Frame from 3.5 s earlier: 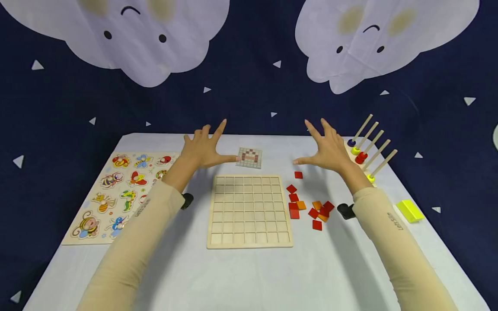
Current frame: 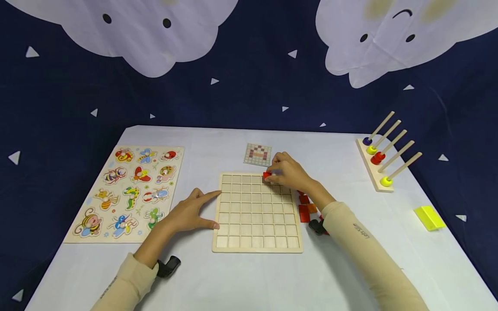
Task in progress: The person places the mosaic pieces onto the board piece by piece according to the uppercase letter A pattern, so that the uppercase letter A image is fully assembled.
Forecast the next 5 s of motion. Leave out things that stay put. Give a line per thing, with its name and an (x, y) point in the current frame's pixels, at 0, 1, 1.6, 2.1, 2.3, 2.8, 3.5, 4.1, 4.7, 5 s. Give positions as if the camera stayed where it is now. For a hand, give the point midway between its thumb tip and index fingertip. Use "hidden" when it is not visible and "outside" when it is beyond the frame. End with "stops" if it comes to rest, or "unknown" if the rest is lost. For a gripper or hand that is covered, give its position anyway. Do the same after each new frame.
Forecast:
red square mosaic tile: (267, 175) (254, 179) stops
red square mosaic tile: (302, 190) (302, 190) (302, 190) (302, 190) (304, 191) (305, 189) (273, 184) (247, 187) stops
right hand: (267, 177) (255, 181) (286, 180) (306, 191) (307, 191) (308, 192) (276, 186) (249, 189) (254, 185) (282, 187)

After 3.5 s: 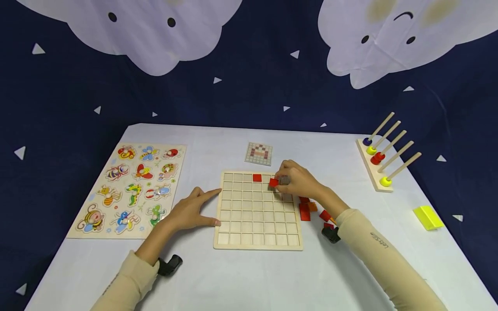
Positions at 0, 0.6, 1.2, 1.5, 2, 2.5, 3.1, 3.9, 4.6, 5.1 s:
red square mosaic tile: (274, 182) (248, 185) stops
red square mosaic tile: (304, 200) (304, 200) (304, 200) (304, 200) (303, 197) (304, 197) (283, 188) (242, 191) (236, 193) (237, 194)
right hand: (277, 185) (250, 187) (255, 183) (283, 185) (305, 198) (304, 200) (285, 191) (243, 194) (236, 197) (268, 194)

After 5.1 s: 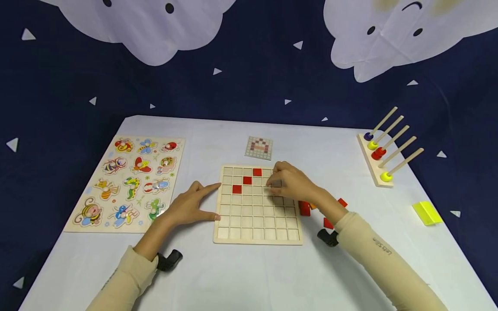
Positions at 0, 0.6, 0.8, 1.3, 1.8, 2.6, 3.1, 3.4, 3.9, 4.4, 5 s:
red square mosaic tile: (305, 211) (304, 211) (305, 211) (304, 212) (272, 200) (236, 200) stops
red square mosaic tile: (303, 204) (303, 204) (303, 204) (303, 204) (303, 204) (303, 204) (303, 204) (303, 203) (303, 202) (298, 196) (243, 208)
right hand: (269, 190) (305, 211) (306, 213) (306, 214) (274, 204) (238, 202) (247, 199) (285, 200) (306, 205) (300, 199) (245, 209)

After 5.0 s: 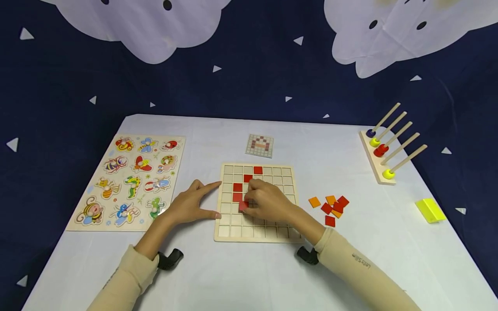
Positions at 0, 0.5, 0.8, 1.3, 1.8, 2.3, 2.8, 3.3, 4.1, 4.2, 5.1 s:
red square mosaic tile: (327, 208) (327, 208) (327, 208) (327, 208) (327, 208) (326, 208) (294, 188) (270, 179) stops
right hand: (246, 208) (238, 211) (248, 207) (316, 205) (329, 209) (328, 210) (295, 191) (271, 181) (287, 179) (302, 181) (347, 203)

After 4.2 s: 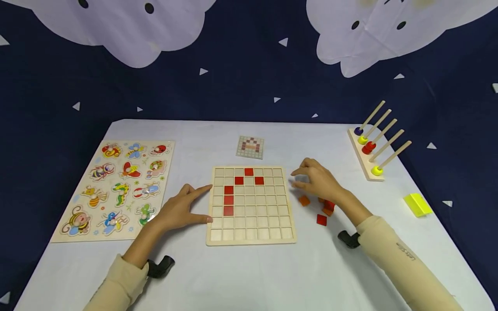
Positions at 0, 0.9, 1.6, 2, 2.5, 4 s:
red square mosaic tile: hidden (332, 197) (328, 191) (292, 189) (271, 189) (270, 189)
right hand: (292, 181) (338, 201) (331, 195) (296, 192) (273, 190) (328, 209)

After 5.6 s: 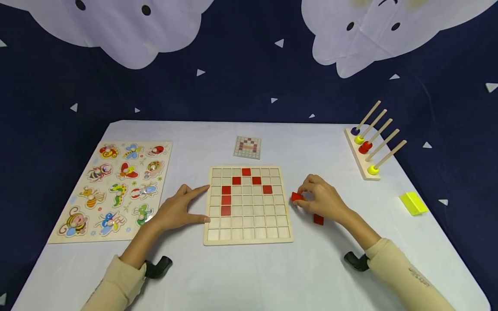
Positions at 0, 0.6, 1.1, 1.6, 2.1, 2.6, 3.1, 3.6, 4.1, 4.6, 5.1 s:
red square mosaic tile: (296, 197) (269, 198) stops
red square mosaic tile: (318, 219) hidden hidden hidden (318, 218) (297, 211) (271, 209) stops
orange square mosaic tile: (300, 200) (300, 200) (300, 200) (300, 200) (300, 200) (300, 200) (300, 200) (300, 200) (300, 200) (301, 202) (290, 197)
right hand: (298, 200) (271, 202) (268, 202) (305, 214) (320, 222) (300, 216) (272, 212) (271, 212) (300, 201) (303, 203) (293, 200)

